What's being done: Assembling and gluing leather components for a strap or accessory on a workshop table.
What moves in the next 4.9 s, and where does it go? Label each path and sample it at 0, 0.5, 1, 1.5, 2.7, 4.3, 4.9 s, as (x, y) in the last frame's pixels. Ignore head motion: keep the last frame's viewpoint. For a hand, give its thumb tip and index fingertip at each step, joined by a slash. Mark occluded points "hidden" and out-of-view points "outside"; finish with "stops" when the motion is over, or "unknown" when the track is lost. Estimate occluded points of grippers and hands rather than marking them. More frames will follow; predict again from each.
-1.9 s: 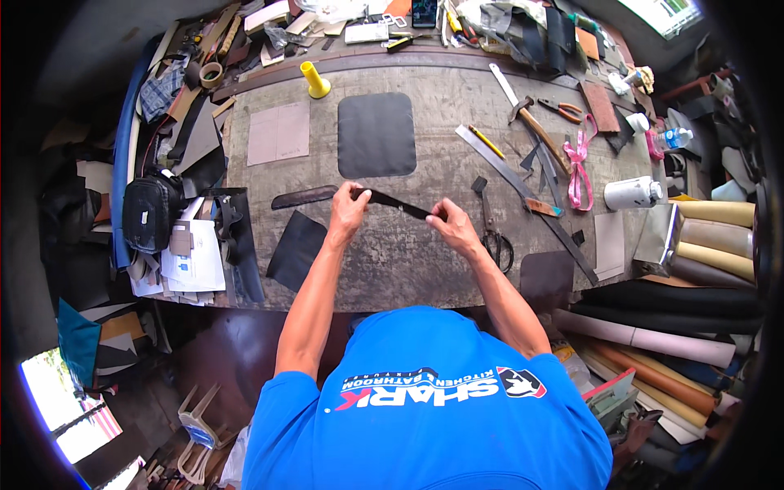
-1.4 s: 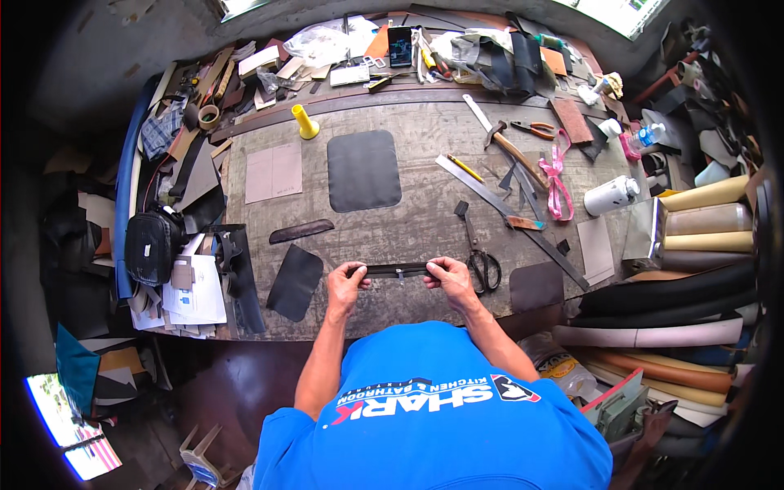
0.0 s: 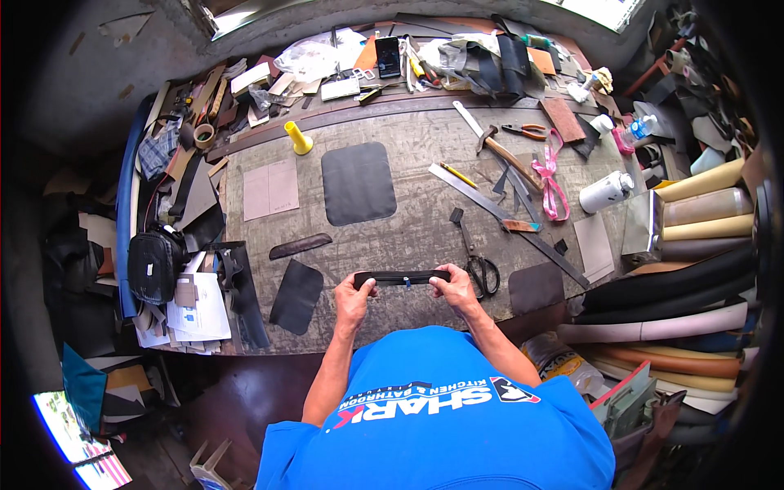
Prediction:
black zipper strip with metal slider: (402, 278) (402, 279) (413, 290) (401, 291) (396, 275) (387, 265) (390, 265)
left hand: (374, 282)/(372, 275) (404, 284)/(401, 251) (407, 316)/(406, 306) (367, 305)/(367, 298) (367, 280)/(366, 279) (361, 273)/(360, 264) (366, 276)/(364, 264)
right hand: (431, 281)/(434, 271) (410, 289)/(410, 258) (429, 276)/(430, 268) (440, 284)/(440, 274) (429, 263)/(429, 266) (429, 264)/(419, 254) (424, 265)/(418, 256)

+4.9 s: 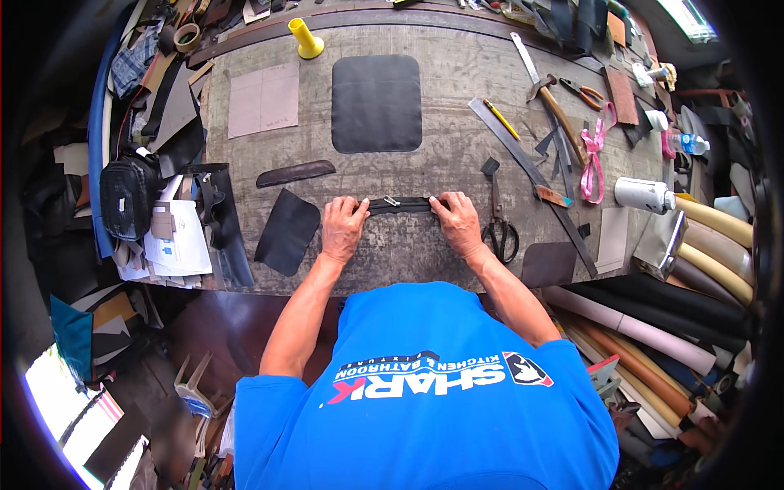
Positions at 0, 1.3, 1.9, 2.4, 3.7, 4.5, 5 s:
black zipper strip with metal slider: (399, 206) (408, 201) (405, 202) (402, 202) (417, 267) (440, 273) (444, 276)
left hand: (370, 214)/(369, 200) (392, 208)/(387, 204) (384, 210)/(382, 205) (378, 212)/(374, 201) (383, 260)/(378, 258) (405, 270)/(401, 266) (409, 270)/(403, 267)
right hand: (439, 212)/(434, 200) (429, 202)/(432, 192) (429, 200)/(435, 191) (429, 201)/(436, 192) (456, 267)/(460, 263) (480, 269)/(491, 265) (482, 276)/(489, 276)

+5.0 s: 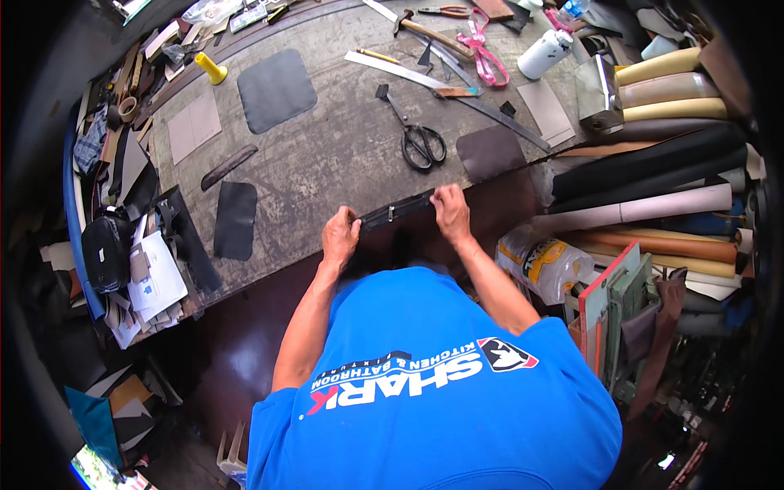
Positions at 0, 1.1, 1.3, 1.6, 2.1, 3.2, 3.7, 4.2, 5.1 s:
black zipper strip with metal slider: (396, 211) (396, 209) (388, 213) (388, 214) (352, 233) (381, 223) (388, 214) stops
left hand: (360, 220)/(353, 218) (361, 226)/(367, 213) (353, 229)/(362, 215) (346, 231)/(355, 218) (326, 241)/(321, 235) (346, 236)/(341, 229) (348, 230)/(347, 222) (349, 229)/(348, 223) (380, 228)/(379, 211)
right hand: (434, 197)/(440, 193) (432, 221)/(428, 192) (424, 226)/(420, 197) (448, 214)/(443, 192) (578, 137)/(583, 142) (520, 191)/(523, 185) (423, 223)/(433, 215) (421, 225)/(424, 217) (412, 232)/(412, 225)

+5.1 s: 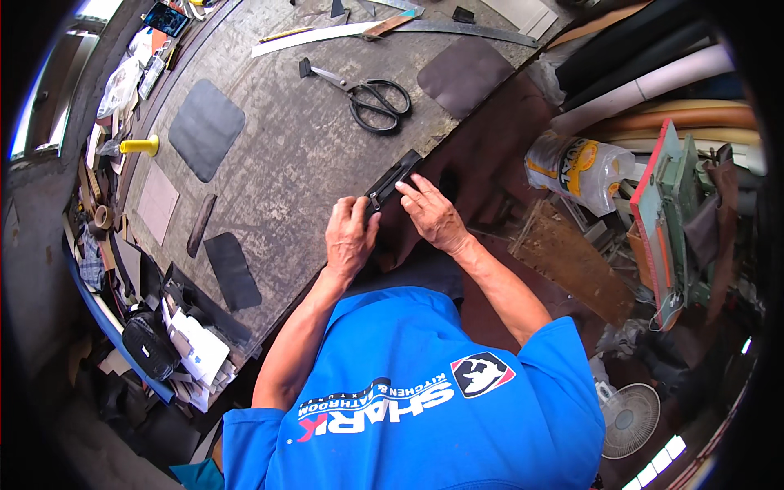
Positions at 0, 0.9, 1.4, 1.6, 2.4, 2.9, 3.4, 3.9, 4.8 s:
black zipper strip with metal slider: (381, 194) (367, 210) (351, 243) (363, 223) (377, 198) stops
left hand: (375, 216)/(365, 200) (343, 228)/(348, 212) (321, 266)/(307, 255) (329, 248)/(319, 239) (347, 236)/(344, 227) (344, 233)/(343, 226) (346, 227)/(343, 223) stops
right hand: (414, 205)/(409, 198) (568, 24)/(575, 23) (560, 23)/(569, 23) (571, 19)/(579, 21) (410, 200)/(416, 186) (412, 198)/(412, 185) (404, 209)/(400, 202) (399, 213)/(404, 196) (381, 238)/(374, 227)

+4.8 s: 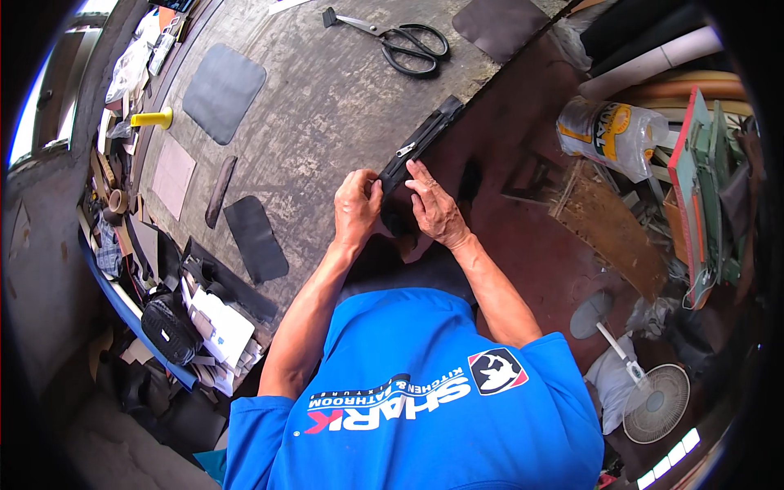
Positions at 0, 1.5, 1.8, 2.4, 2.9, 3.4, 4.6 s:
black zipper strip with metal slider: (413, 147) (410, 152) (411, 153) (403, 150) (393, 107) (413, 88) (430, 138)
left hand: (378, 182)/(375, 176) (372, 188)/(381, 176) (372, 189)/(382, 178) (373, 182)/(369, 159) (417, 130)/(385, 98) (404, 143)/(401, 128) (403, 164)/(384, 149)
right hand: (420, 195)/(413, 182) (405, 233)/(394, 214) (409, 218)/(402, 205) (382, 169)/(362, 151) (363, 94)/(357, 84) (433, 30)/(433, 30) (468, 101)/(470, 94)

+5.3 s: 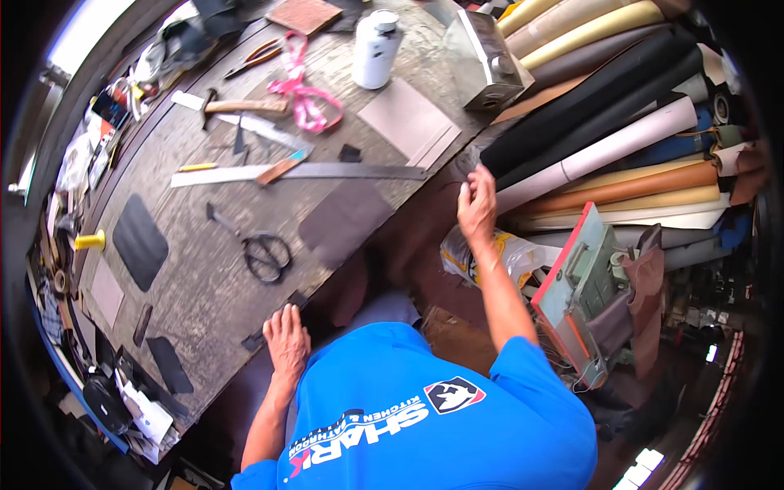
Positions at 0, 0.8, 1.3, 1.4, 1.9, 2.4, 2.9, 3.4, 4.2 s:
left hand: (304, 331)/(295, 307) (301, 344)/(292, 314) (297, 334)/(296, 309) (299, 329)/(299, 302) (302, 321)/(303, 294) (281, 317)/(300, 294) (273, 322)/(290, 296) (262, 335)/(255, 318) (280, 328)/(281, 319)
right hand: (464, 187)/(469, 176) (473, 131)/(486, 129) (445, 197)/(449, 188) (377, 279)/(381, 266) (315, 313)/(320, 304) (314, 314)/(314, 307) (312, 317)/(308, 313) stops

